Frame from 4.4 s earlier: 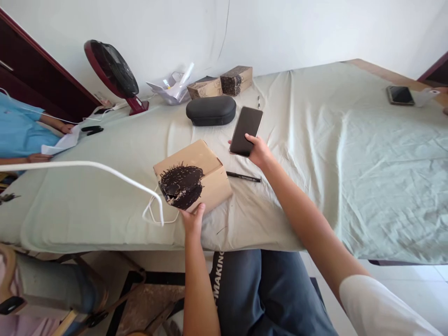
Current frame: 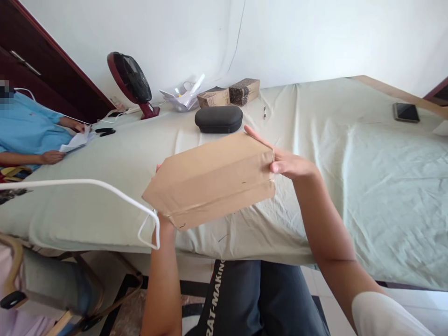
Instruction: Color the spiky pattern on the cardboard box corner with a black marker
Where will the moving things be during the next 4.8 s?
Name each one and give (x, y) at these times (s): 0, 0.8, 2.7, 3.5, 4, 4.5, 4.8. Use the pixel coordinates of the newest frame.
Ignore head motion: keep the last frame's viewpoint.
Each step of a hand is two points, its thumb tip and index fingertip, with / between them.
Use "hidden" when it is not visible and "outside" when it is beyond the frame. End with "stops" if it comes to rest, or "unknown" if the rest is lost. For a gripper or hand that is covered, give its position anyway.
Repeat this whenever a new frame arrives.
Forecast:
cardboard box with black spiky pattern: (210, 180) (219, 167) (217, 151) (207, 158) (204, 176) (207, 178) (211, 179)
black marker: (257, 186) (257, 186) (257, 186) (257, 186) (247, 176) (252, 173) (257, 137)
left hand: (163, 184)/(173, 173) (199, 196)/(171, 168) (186, 165)/(193, 153) (184, 178)/(185, 160) (197, 197)/(187, 180) (202, 201)/(192, 184) (208, 202)/(198, 183)
right hand: (266, 165)/(241, 127) (257, 144)/(241, 144) (236, 183)/(230, 137) (226, 190)/(231, 133) (239, 175)/(240, 173) (252, 176)/(244, 170) (245, 144)/(249, 135)

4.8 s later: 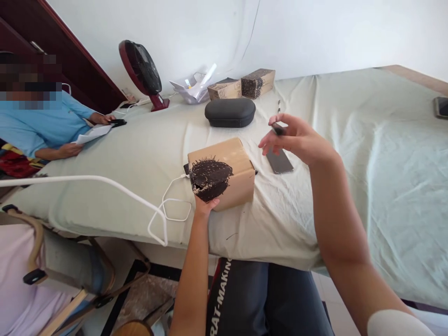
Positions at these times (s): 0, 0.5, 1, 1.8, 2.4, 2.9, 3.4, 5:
black smartphone: (279, 161) (279, 161) (279, 161) (279, 161) (279, 161) (279, 161) hidden (216, 207)
black marker: (279, 130) (211, 135) (218, 129) (264, 141) (243, 186) (231, 196) (265, 149) (278, 180)
black marker cap: (255, 172) hidden hidden (260, 144) (192, 193) (215, 191) (259, 146) (267, 184)
left hand: (216, 199)/(207, 178) (217, 200)/(210, 183) (218, 200)/(210, 184) (211, 196)/(201, 178) (181, 193)/(191, 191) (213, 193)/(214, 181) (185, 202)/(177, 192) unknown
right hand: (263, 138)/(267, 128) (196, 153)/(202, 152) (201, 134)/(204, 132) (256, 150)/(253, 145) (247, 190)/(222, 181) (232, 199)/(227, 194) (261, 153)/(258, 159) (226, 185)/(192, 202)

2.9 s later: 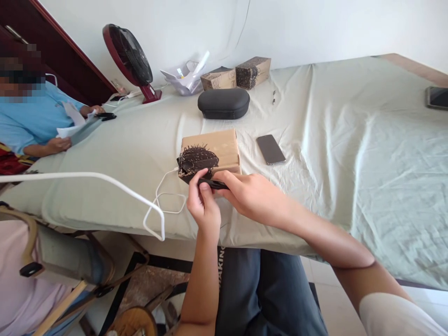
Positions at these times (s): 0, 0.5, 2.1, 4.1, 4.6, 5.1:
cardboard box with black spiky pattern: (211, 156) (211, 156) hidden (203, 122) (229, 132) (233, 142)
black smartphone: (270, 149) hidden (199, 196) hidden hidden hidden
black marker: (218, 185) (254, 140) (271, 172) stops
black marker cap: (205, 182) (251, 137) (253, 173) hidden hidden hidden
left hand: (202, 184)/(204, 172) (175, 193)/(167, 184) unknown
right hand: (221, 189)/(216, 184) (252, 145)/(250, 151) (212, 174)/(179, 192) (249, 167)/(254, 103) (278, 162)/(283, 73) (287, 164)/(278, 83)

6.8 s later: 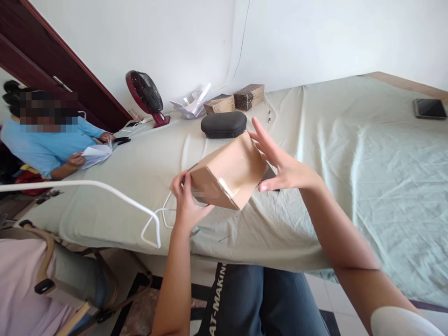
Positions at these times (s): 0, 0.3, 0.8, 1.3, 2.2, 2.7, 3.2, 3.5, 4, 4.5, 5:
cardboard box with black spiky pattern: (228, 173) (216, 173) (219, 168) (223, 171) (211, 180) (205, 187) (213, 181) (216, 179) (217, 181) (220, 183) (222, 189)
black marker: (266, 185) (266, 185) (266, 185) (266, 185) (266, 185) (266, 185) (266, 185) (257, 173) (273, 177) (225, 123) (196, 154)
black marker cap: hidden hidden hidden hidden hidden hidden (253, 181) (248, 169) (250, 178) stops
left hand: (214, 200)/(191, 173) (212, 199)/(199, 179) (173, 185)/(189, 176) (201, 202)/(194, 184) (192, 210)/(167, 170) (190, 202)/(159, 172) unknown
right hand: (255, 199)/(249, 118) (236, 211)/(240, 129) (250, 216)/(246, 121) (255, 179)/(254, 121) (239, 207)/(227, 143) (235, 212)/(221, 151) (241, 174)/(239, 173) (251, 175)/(250, 174) (259, 174)/(251, 171) (213, 130)/(207, 142) (194, 169)/(195, 171)

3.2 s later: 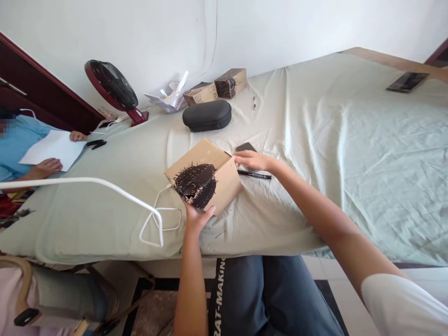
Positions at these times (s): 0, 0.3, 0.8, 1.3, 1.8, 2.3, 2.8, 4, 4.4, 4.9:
cardboard box with black spiky pattern: (201, 178) (205, 175) (206, 176) (210, 179) (212, 184) (205, 175) hidden (195, 170) stops
black marker: (254, 175) (246, 164) (263, 166) (201, 105) (174, 150) (246, 142) (256, 154) (227, 194) (241, 165) (242, 169)
black marker cap: (243, 172) (237, 160) (240, 170) (240, 170) (240, 170) (240, 170) (239, 162) (219, 193) (239, 159) (238, 162)
right hand: (230, 167)/(228, 166) (240, 166)/(240, 165) (249, 164)/(240, 162) (187, 119)/(184, 135) (175, 168)/(176, 170) (245, 136)/(239, 137) (245, 167)/(241, 161) (234, 200)/(227, 203) (242, 174)/(238, 176) (239, 177)/(246, 167)

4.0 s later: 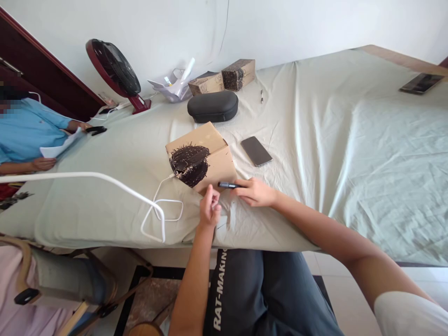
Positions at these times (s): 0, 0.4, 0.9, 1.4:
black marker: (233, 186) (249, 157) (251, 161) (260, 171)
black marker cap: (224, 185) (246, 151) (246, 154) (262, 164)
left hand: (215, 205)/(210, 184) (195, 197)/(189, 190) (199, 197)/(193, 192) (198, 197)/(193, 192)
right hand: (239, 192)/(232, 195) (248, 167)/(244, 169) (247, 169)/(254, 160) (262, 154)/(257, 167)

